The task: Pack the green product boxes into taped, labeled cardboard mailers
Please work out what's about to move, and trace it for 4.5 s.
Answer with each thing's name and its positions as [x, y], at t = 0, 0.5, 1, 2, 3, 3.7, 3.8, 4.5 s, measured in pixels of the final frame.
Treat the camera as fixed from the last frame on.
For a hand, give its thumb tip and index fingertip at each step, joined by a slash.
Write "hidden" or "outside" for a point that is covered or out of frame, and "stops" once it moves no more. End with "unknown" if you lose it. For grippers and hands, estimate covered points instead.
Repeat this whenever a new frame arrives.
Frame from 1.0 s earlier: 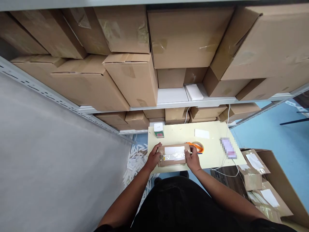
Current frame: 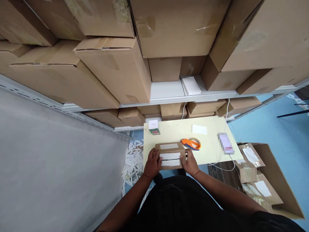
small cardboard mailer box: [170, 157] [168, 152] [171, 150] [166, 153] [166, 153] [167, 151] [168, 151] [171, 151]
orange and blue tape dispenser: [191, 144] [191, 144] [192, 143] [176, 146] [174, 144] [170, 145] [171, 146] [176, 145]
left hand: [161, 158]/[160, 149] [157, 150]/[156, 141] [160, 145]/[159, 137] [165, 141]/[168, 145] [148, 146]/[149, 146] [155, 145]/[157, 147] [155, 146]/[153, 143] [166, 154]/[162, 141]
right hand: [182, 156]/[183, 153] [183, 146]/[182, 146] [190, 147]/[192, 147] [177, 148]/[181, 149] [173, 144]/[181, 145] [169, 146]/[177, 145] [169, 146]/[175, 143] [174, 146]/[180, 144]

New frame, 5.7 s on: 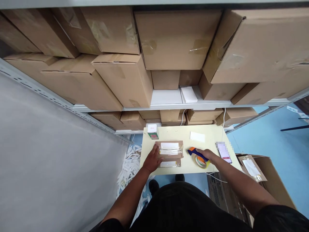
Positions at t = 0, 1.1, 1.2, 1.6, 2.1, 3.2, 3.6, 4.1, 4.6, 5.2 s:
small cardboard mailer box: [170, 153] [174, 150] [173, 156] [171, 159] [170, 159] [174, 161] [167, 177] outside outside outside
orange and blue tape dispenser: [199, 157] [199, 150] stops
left hand: [162, 158]/[159, 145] [159, 161]/[158, 156] [158, 166]/[159, 163] [158, 154]/[160, 156] [159, 163]/[158, 162] [162, 165]/[160, 160] [156, 186]/[151, 179] outside unknown
right hand: [198, 148]/[202, 157] [193, 152]/[189, 151] [190, 161]/[188, 159] [186, 150]/[183, 154] unknown

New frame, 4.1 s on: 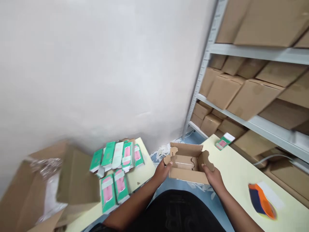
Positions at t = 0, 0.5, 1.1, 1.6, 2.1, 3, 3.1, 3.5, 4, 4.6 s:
small cardboard mailer box: [187, 163] [153, 154] [130, 168] [107, 206] [103, 208] [94, 215] [99, 210] [169, 172] [222, 160] [223, 155]
crumpled clear plastic padding: hidden hidden hidden hidden hidden [113, 203] [116, 200] [168, 175] [218, 164] [218, 158]
left hand: [171, 162]/[171, 157] [131, 168]/[133, 161] [58, 211]/[68, 203] [73, 213]/[73, 188] unknown
right hand: [203, 165]/[202, 167] [166, 149]/[168, 149] [138, 159]/[141, 158] [116, 197]/[123, 195] [113, 200]/[120, 197] [121, 199]/[126, 200] [127, 198]/[131, 199] [185, 179]/[184, 179] [236, 170]/[235, 170] [246, 175]/[246, 177]

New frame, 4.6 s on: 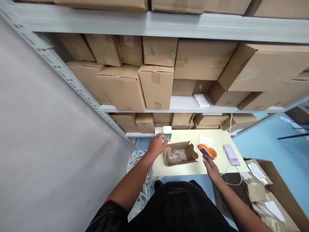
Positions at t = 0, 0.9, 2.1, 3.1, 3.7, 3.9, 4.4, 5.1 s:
small cardboard mailer box: [180, 154] [180, 154] [175, 154] [175, 158] [181, 165] [177, 182] outside outside
green product box: [167, 133] [169, 131] [175, 156] [174, 159] [178, 165] [172, 179] outside outside
crumpled clear plastic padding: [178, 156] [178, 156] hidden [175, 151] [177, 159] [170, 179] outside outside
left hand: [167, 140]/[165, 138] [165, 131]/[159, 131] [167, 155]/[167, 155] [164, 159]/[162, 156] [176, 179]/[173, 181] [177, 211]/[175, 212] outside unknown
right hand: [204, 159]/[202, 156] [199, 143]/[196, 142] [188, 153]/[190, 156] [185, 160]/[187, 163] [192, 155]/[194, 158] [185, 166]/[188, 167] outside outside

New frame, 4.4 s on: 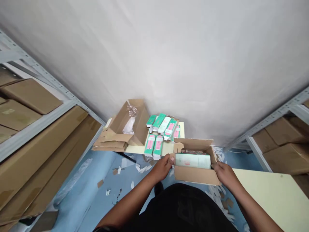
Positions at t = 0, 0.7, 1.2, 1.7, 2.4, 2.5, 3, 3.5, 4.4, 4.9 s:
small cardboard mailer box: [195, 162] [159, 155] [162, 157] [159, 156] [183, 165] [193, 170] [258, 206] [298, 213] [307, 214] [307, 215]
green product box: [193, 160] [158, 155] [161, 157] [162, 158] [181, 164] [190, 168] [255, 203] [293, 209] hidden hidden
crumpled clear plastic padding: [194, 152] [159, 146] [162, 149] hidden hidden hidden hidden hidden hidden hidden
whitish plastic air cushion: [129, 126] [127, 125] [125, 125] [153, 148] [185, 166] [196, 172] [267, 214] [305, 217] outside hidden
left hand: [173, 158]/[174, 162] [135, 135]/[133, 126] [123, 126]/[125, 123] [151, 151]/[156, 148] [172, 155]/[176, 145] [179, 154]/[181, 145] [243, 185]/[244, 175] [281, 190]/[286, 187] outside/[307, 184] [308, 197]/[298, 193]
right hand: [213, 164]/[213, 171] [171, 157]/[172, 163] [174, 160]/[175, 167] [174, 159]/[173, 165] [202, 183]/[199, 188] [212, 190]/[209, 195] outside outside outside outside

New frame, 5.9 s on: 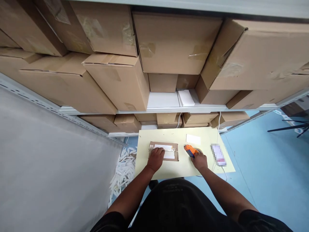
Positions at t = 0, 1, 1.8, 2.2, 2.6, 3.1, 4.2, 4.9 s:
orange and blue tape dispenser: [192, 151] [167, 150] [168, 151] [166, 150] [167, 149] [198, 154] [193, 151] [195, 153]
left hand: [163, 154]/[167, 150] [157, 144]/[160, 146] [142, 148]/[145, 151] unknown
right hand: [192, 157]/[192, 155] [172, 151]/[172, 153] [165, 150]/[173, 152] [163, 149]/[171, 150] [165, 149]/[172, 149] [194, 152]/[202, 156] [193, 156]/[194, 153] [176, 159]/[176, 153]

